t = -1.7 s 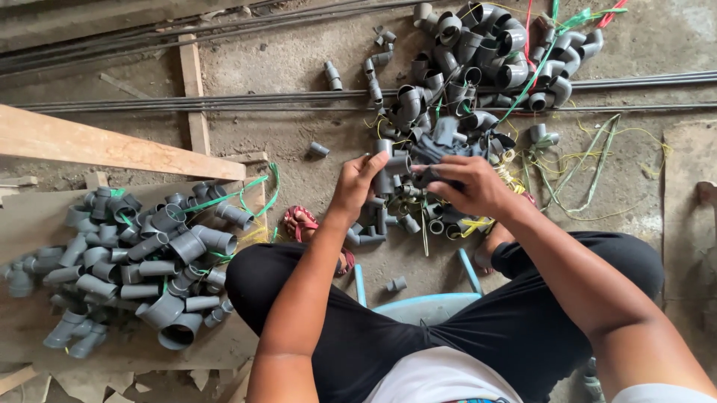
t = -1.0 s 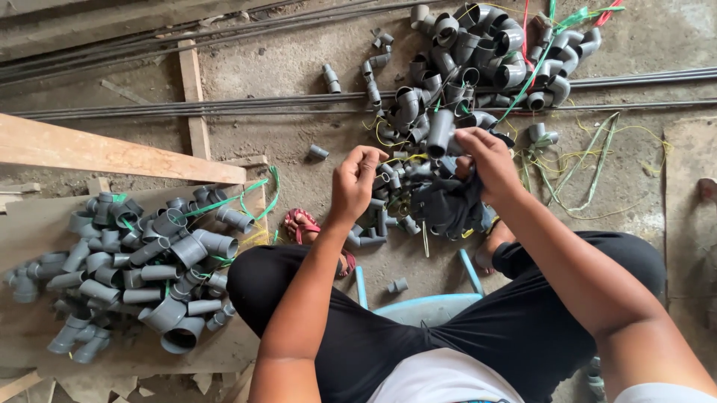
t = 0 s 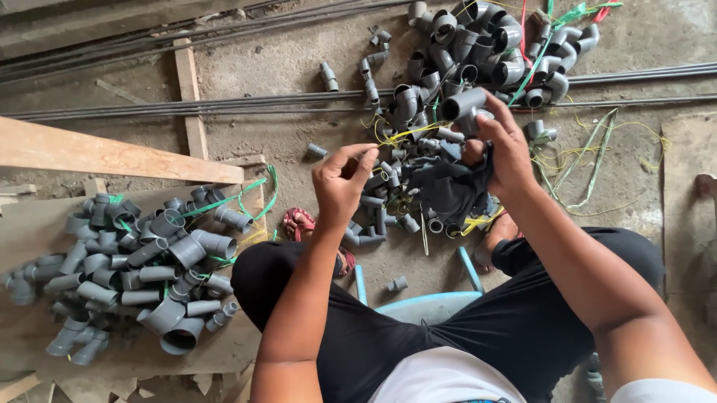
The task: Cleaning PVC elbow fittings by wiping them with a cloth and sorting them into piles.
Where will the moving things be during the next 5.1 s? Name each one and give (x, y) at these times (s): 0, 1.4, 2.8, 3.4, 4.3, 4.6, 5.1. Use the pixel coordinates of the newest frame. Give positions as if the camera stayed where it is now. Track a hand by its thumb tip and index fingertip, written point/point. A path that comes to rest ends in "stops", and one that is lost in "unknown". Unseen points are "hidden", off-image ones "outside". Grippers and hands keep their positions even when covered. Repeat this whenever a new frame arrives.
gray PVC tee fitting: (465, 107) (417, 163) (283, 170) (324, 173) stops
gray PVC tee fitting: hidden hidden hidden hidden hidden (395, 159) (442, 124)
dark gray-blue cloth: (450, 188) (449, 215) (446, 176) (411, 168) (440, 182) stops
yellow plastic string: (401, 135) (347, 151) (359, 163) (334, 129) (249, 139) (248, 149) (397, 115)
left hand: (376, 150)/(375, 145) (424, 200)/(415, 153) (315, 175)/(316, 180) (324, 154)/(327, 155) (265, 145)/(289, 138) (273, 143)/(295, 132) (424, 148)/(413, 136)
right hand: (480, 117)/(479, 89) (416, 189)/(417, 180) (423, 143)/(417, 141) (399, 153)/(390, 140) (379, 167)/(380, 161) (397, 175)/(402, 160) (449, 143)/(455, 121)

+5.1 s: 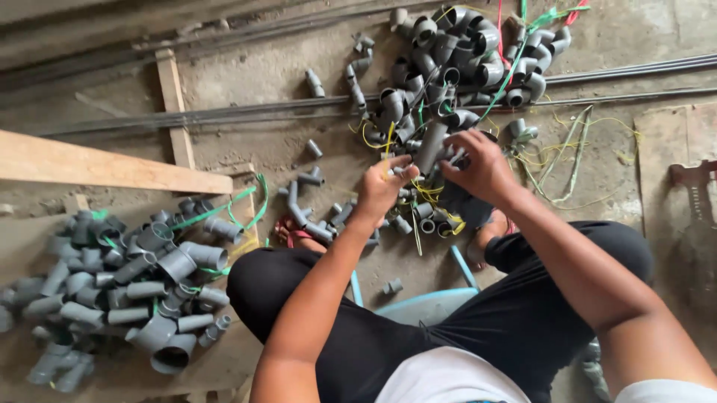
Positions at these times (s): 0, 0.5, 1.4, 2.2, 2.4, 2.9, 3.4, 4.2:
gray PVC tee fitting: (432, 148) (396, 156) hidden (411, 172) (418, 167) hidden hidden hidden
dark gray-blue cloth: (470, 204) (510, 234) (416, 144) (430, 156) (433, 154) (430, 165) (435, 181) (426, 161)
yellow plastic string: (389, 143) (360, 161) (380, 164) (391, 166) (420, 196) (418, 171) (405, 182) (413, 187)
left hand: (417, 172)/(407, 161) (393, 170)/(390, 170) (409, 184)/(404, 193) (436, 192)/(412, 187) (438, 208)/(420, 209) (427, 186)/(409, 180) (419, 197)/(405, 192) (414, 189)/(412, 209)
right hand: (442, 165)/(444, 145) (489, 218)/(501, 206) (466, 138)/(440, 168) (438, 152)/(433, 166) (446, 146)/(435, 169) (430, 179)/(431, 179) (432, 168)/(425, 181) (421, 177)/(436, 168)

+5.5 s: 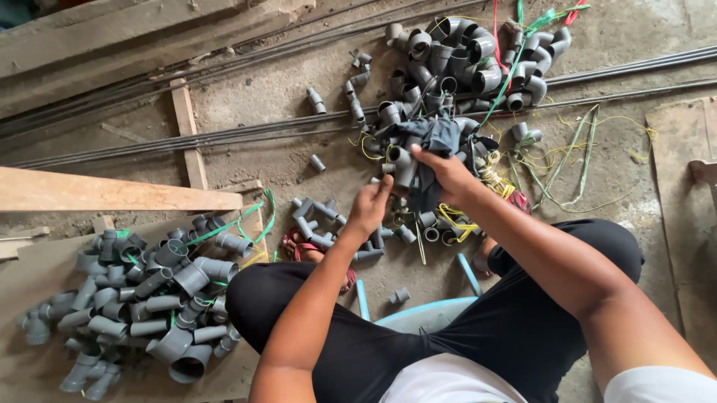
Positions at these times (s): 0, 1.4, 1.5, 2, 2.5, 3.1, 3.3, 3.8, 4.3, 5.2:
gray PVC tee fitting: (402, 163) hidden hidden (385, 179) (388, 167) (393, 177) (395, 180) (399, 188) (398, 164) (396, 162)
dark gray-blue cloth: (429, 151) (415, 185) (404, 165) (411, 175) (422, 174) (403, 168) (402, 170) (413, 159) (428, 201) (423, 191)
yellow plastic string: hidden (386, 184) (383, 181) (367, 165) (351, 150) (386, 156) (382, 158) (372, 174) (372, 159) (384, 161)
left hand: (388, 179)/(390, 203) (400, 188)/(382, 180) (388, 177)/(385, 179) (375, 173)/(380, 184) (372, 173)/(375, 169) (380, 168)/(385, 195) (381, 174)/(384, 204) (380, 181)/(381, 194) (384, 181)/(385, 175) (387, 177)/(372, 165)
right hand: (409, 150)/(408, 150) (401, 170)/(397, 170) (401, 181)/(405, 176) (420, 150)/(412, 156) (407, 162)/(407, 149) (396, 199)/(413, 180) (403, 203)/(416, 185) (413, 179)/(427, 174) (409, 183)/(403, 165) (398, 168)/(399, 161)

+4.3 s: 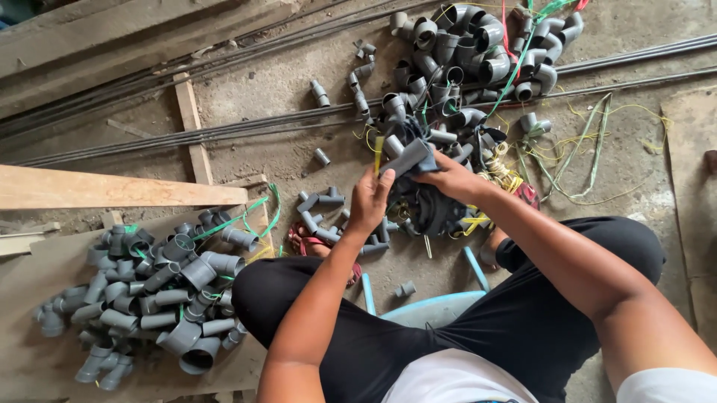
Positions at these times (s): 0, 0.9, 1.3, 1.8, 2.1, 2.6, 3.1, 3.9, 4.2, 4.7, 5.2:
gray PVC tee fitting: (403, 158) (402, 156) (411, 165) (375, 154) (353, 156) (365, 166) (388, 185) (376, 184) (368, 168) (375, 157) (383, 170)
dark gray-blue cloth: (435, 196) (430, 186) (444, 195) (418, 177) (425, 140) (408, 175) (419, 171) (405, 187) (432, 201) (425, 197) (472, 158)
yellow plastic string: (378, 153) (389, 155) (416, 184) (331, 140) (321, 142) (333, 144) (364, 141) (375, 140) (361, 133) (340, 145) (345, 144)
left hand: (389, 175)/(390, 170) (393, 171)/(377, 159) (405, 188)/(391, 164) (353, 154)/(366, 167) (332, 152)/(346, 181) (346, 157)/(355, 182) (375, 165)/(388, 153) (365, 167)/(377, 182) (360, 162)/(366, 184) (356, 150)/(361, 180) (367, 150)/(371, 177)
right hand: (415, 177)/(409, 159) (404, 162)/(405, 155) (421, 143)/(420, 160) (427, 150)/(412, 167) (431, 139)/(433, 145) (415, 154)/(424, 148) (418, 147)/(422, 144) (390, 181)/(394, 174) (398, 181)/(397, 170) (413, 163)/(407, 154) (406, 194)/(410, 191)

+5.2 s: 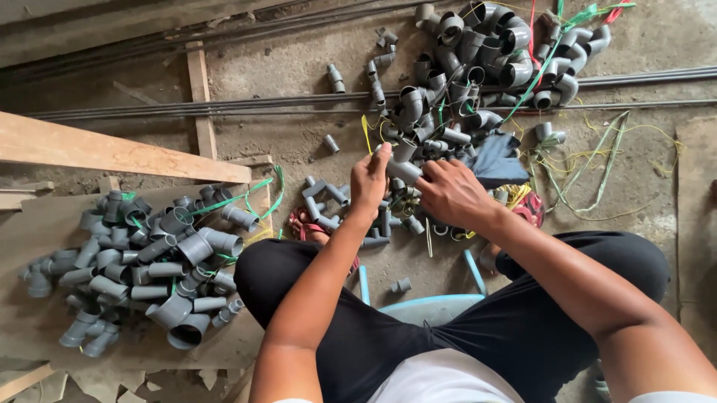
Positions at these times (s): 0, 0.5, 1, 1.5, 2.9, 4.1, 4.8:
gray PVC tee fitting: (402, 166) (406, 157) (409, 163) (408, 157) (405, 172) (382, 144) (395, 149)
dark gray-blue cloth: (495, 162) (440, 232) (506, 149) (459, 235) (500, 141) (482, 194) (452, 197)
yellow plastic string: (366, 134) (369, 125) (385, 135) (394, 161) (352, 152) (333, 140) (371, 132)
left hand: (388, 143)/(388, 171) (390, 148)/(400, 145) (404, 156)/(396, 176) (412, 166)/(400, 159) (390, 149)/(390, 178) (364, 139)/(391, 155) (397, 146)/(417, 161)
right hand: (423, 193)/(427, 189) (420, 200)/(419, 200) (425, 192)/(440, 191) (439, 190)/(410, 175) (424, 188)/(431, 190) (476, 136)/(464, 165) (439, 164)/(430, 153)

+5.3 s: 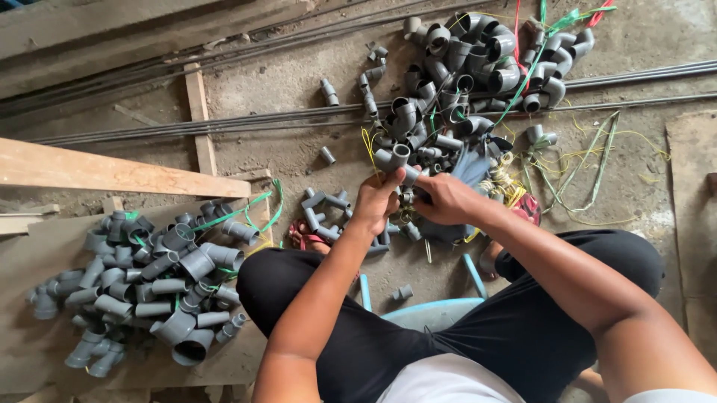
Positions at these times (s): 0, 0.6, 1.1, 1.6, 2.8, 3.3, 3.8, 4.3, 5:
gray PVC tee fitting: (395, 163) (396, 171) (403, 166) (413, 168) (384, 175) (395, 183) (370, 167) (363, 163) (395, 175)
dark gray-blue cloth: (463, 185) (449, 187) (452, 233) (449, 229) (465, 192) (425, 175) (411, 162) (403, 158) (418, 194)
yellow plastic string: (369, 149) (371, 156) (376, 150) (369, 144) (344, 149) (352, 154) (323, 149) (316, 148) (356, 152)
left hand: (408, 163)/(390, 182) (402, 169)/(399, 181) (407, 173)/(396, 165) (388, 166)/(388, 150) (365, 152)/(382, 179) (374, 157)/(390, 181) (347, 149)/(365, 169) (340, 145)/(357, 170) (378, 155)/(388, 179)
right hand: (410, 205)/(414, 193) (401, 201)/(417, 203) (416, 180)/(409, 199) (420, 174)/(421, 203) (465, 145)/(444, 116) (433, 153)/(431, 121) (435, 172)/(433, 134) (425, 159)/(430, 159) (423, 173)/(417, 175)

